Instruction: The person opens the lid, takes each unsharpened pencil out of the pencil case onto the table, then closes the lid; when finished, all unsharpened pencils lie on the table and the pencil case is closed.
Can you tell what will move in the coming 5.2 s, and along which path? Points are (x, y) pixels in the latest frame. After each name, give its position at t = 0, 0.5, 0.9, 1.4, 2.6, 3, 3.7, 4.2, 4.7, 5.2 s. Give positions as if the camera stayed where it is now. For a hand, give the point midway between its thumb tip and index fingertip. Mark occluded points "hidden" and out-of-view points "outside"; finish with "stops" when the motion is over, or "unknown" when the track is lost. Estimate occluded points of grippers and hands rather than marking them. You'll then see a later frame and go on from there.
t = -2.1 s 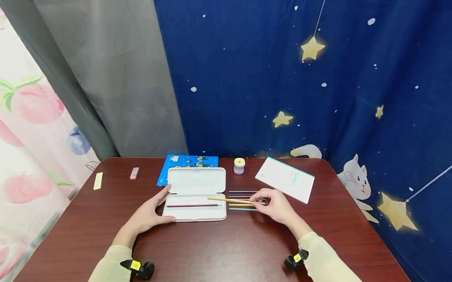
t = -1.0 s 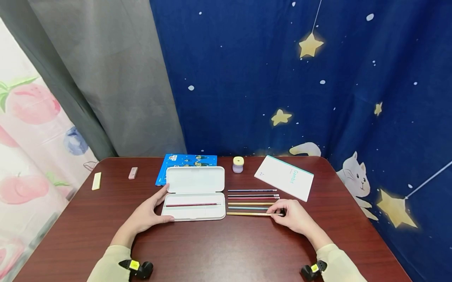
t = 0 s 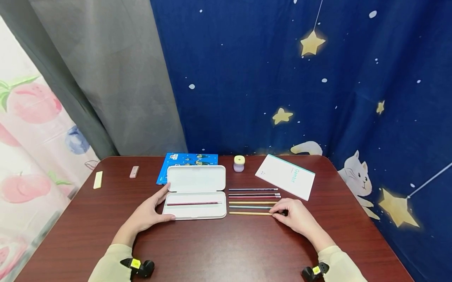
red pencil: (194, 204) (194, 204) (194, 204) (194, 204) (194, 201) (195, 203) (212, 199) (241, 206) (256, 214) (257, 218)
right hand: (267, 214) (254, 197) (230, 197) (217, 197) (204, 201) (204, 202) (223, 199) (251, 208) (265, 216) (266, 219)

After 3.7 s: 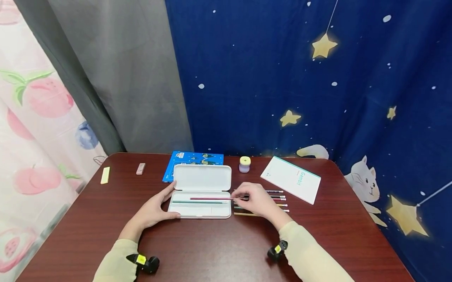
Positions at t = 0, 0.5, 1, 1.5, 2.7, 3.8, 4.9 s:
red pencil: (218, 199) (247, 207) (261, 215) (262, 220) stops
teal green pencil: (199, 202) (199, 202) (199, 202) (199, 202) (199, 202) (199, 201) (236, 202)
right hand: (228, 199) (257, 209) (270, 218) (271, 221) (244, 196) (204, 201) (242, 205)

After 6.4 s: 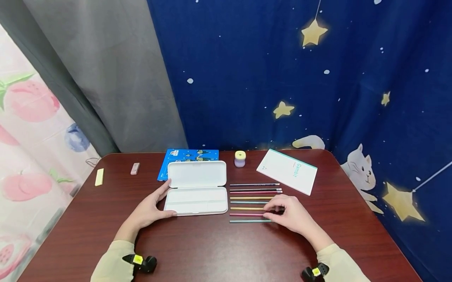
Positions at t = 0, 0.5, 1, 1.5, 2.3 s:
white pencil case: (196, 188) (196, 188) (197, 188) (197, 190) (194, 200)
right hand: (260, 214) (228, 185) (221, 182) (220, 180) (218, 211)

